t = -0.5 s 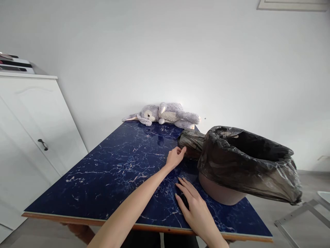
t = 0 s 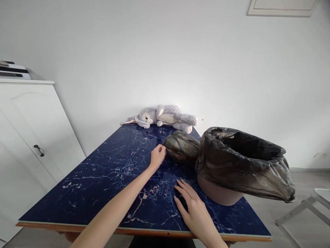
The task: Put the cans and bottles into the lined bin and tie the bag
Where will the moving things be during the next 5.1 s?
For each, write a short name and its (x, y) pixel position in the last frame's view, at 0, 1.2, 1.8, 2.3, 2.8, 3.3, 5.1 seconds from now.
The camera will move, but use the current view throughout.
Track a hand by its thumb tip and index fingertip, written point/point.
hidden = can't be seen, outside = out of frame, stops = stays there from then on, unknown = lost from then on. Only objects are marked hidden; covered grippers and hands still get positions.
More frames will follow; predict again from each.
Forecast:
black plastic bag: (182, 147) (146, 153) (155, 159) (154, 155) (153, 161) (144, 170) (139, 179)
left hand: (167, 146)/(165, 147) (140, 164)/(146, 158) (146, 152)/(148, 151) (143, 133)/(148, 131) (130, 133)/(134, 132) (144, 183)/(150, 172) unknown
right hand: (176, 198)/(173, 185) (155, 172)/(157, 168) (169, 169)/(169, 174) (168, 165)/(163, 154) (171, 183)/(175, 188) (164, 195)/(167, 200) (165, 194)/(161, 181)

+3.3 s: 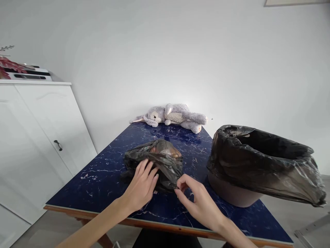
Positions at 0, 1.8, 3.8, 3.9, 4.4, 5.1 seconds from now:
black plastic bag: (157, 163) (151, 172) (152, 175) (151, 176) (154, 176) (162, 173)
right hand: (177, 188)/(179, 194) (175, 189)/(171, 176) (176, 191)/(171, 178) (176, 191)/(171, 178) (176, 191)/(171, 179) (188, 187)/(184, 175)

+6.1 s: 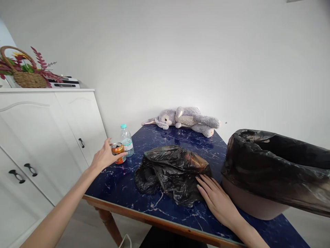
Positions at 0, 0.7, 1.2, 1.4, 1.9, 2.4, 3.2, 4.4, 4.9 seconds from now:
black plastic bag: (172, 174) (173, 172) (172, 164) (180, 165) (178, 163) (178, 164) (175, 170) (168, 175) (171, 174)
orange soda can: hidden hidden hidden hidden hidden hidden (162, 163) (106, 167) (106, 165)
left hand: (125, 152)/(111, 139) (164, 181)/(175, 180) (183, 170)/(193, 159) (187, 164)/(187, 152) (188, 169)/(196, 170) unknown
right hand: (198, 190)/(194, 177) (198, 188)/(194, 176) (200, 187)/(195, 177) (200, 186)/(195, 176) (202, 186)/(194, 176) (201, 184)/(198, 173) (202, 185)/(198, 176) (202, 188)/(198, 178) (201, 187)/(198, 178)

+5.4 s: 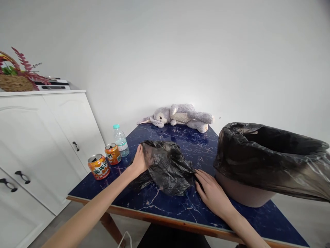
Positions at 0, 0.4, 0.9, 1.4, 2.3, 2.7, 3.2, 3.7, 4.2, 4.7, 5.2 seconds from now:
black plastic bag: (164, 168) (163, 167) (161, 174) (161, 176) (161, 177) (157, 191) (155, 191) (156, 188) (158, 187) (159, 181) (164, 179)
left hand: (154, 158)/(156, 148) (144, 155)/(147, 156) (119, 116)/(116, 119) (129, 127)/(124, 127) (125, 137)/(118, 140) (147, 186)/(151, 173) (136, 182)/(139, 162) (146, 194)/(151, 174) (132, 209)/(148, 199) (108, 201)/(119, 178) (170, 177)/(171, 161)
right hand: (196, 183)/(192, 173) (196, 182)/(192, 172) (198, 180)/(196, 171) (197, 180)/(195, 171) (197, 182)/(195, 172) (193, 221)/(179, 204) (179, 196)/(174, 185) (174, 186)/(175, 169) (184, 188)/(182, 172) (197, 202)/(193, 180) (180, 176)/(183, 164)

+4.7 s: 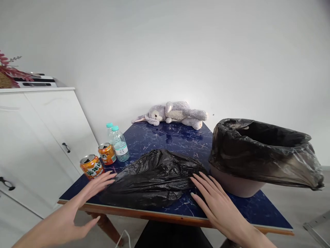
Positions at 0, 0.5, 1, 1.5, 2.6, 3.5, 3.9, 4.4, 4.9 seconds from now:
black plastic bag: (156, 178) (161, 176) (159, 176) (161, 171) (155, 171) (159, 178) (156, 178) (163, 180) (182, 175)
left hand: (103, 203)/(114, 178) (167, 174)/(167, 159) (166, 159)/(165, 151) (152, 196)/(159, 173) (144, 151)/(150, 139) (140, 180)/(143, 167) (122, 212)/(130, 187) (126, 204)/(138, 195) (172, 184)/(174, 169)
right hand: (194, 196)/(189, 176) (177, 173)/(179, 161) (179, 170)/(180, 160) (187, 183)/(184, 170) (191, 177)/(198, 191) (174, 175)/(173, 165) (162, 188)/(161, 172) (146, 188)/(139, 187) (187, 165)/(192, 155)

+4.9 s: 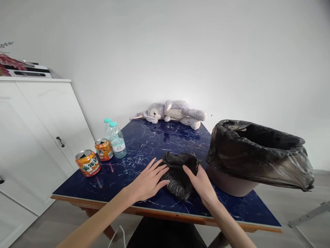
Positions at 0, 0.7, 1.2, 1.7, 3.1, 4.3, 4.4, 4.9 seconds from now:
black plastic bag: (179, 174) (175, 169) (176, 173) (175, 166) (175, 159) (196, 147) stops
left hand: (169, 183)/(172, 168) (160, 191)/(167, 172) (164, 174)/(163, 176) (162, 158)/(162, 156) (137, 180)/(138, 170) stops
right hand: (184, 165)/(189, 155) (174, 197)/(173, 176) (189, 174)/(186, 169) (164, 178)/(164, 164) (160, 176)/(165, 164) (184, 153)/(190, 150) (184, 154)/(190, 151) (181, 183)/(184, 169)

